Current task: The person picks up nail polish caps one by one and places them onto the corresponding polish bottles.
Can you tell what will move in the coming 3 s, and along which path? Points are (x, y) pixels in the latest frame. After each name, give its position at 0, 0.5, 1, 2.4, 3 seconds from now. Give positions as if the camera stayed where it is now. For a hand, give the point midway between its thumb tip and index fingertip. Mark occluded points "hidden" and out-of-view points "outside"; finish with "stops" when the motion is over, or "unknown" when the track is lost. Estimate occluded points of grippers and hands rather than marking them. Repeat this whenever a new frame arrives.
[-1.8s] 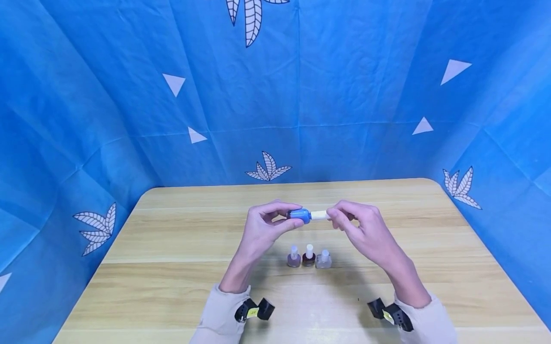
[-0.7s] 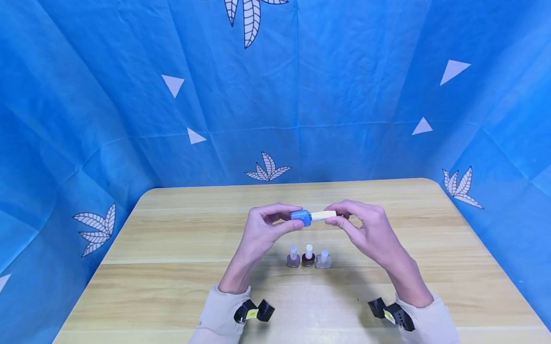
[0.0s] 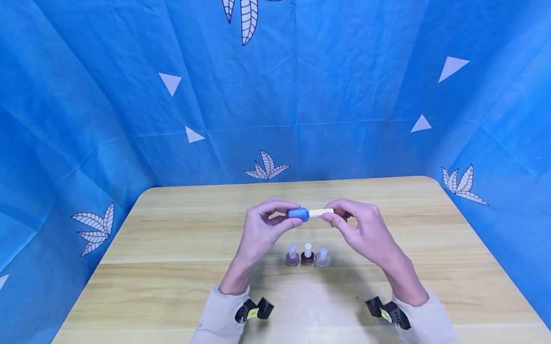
blue nail polish bottle: (298, 214) (293, 218) (284, 225) (276, 255) (276, 260)
white nail polish brush cap: (321, 212) (313, 213) (300, 218) (277, 245) (277, 251)
left hand: (297, 215) (294, 219) (283, 224) (270, 256) (270, 262)
right hand: (321, 217) (316, 212) (302, 217) (274, 246) (273, 252)

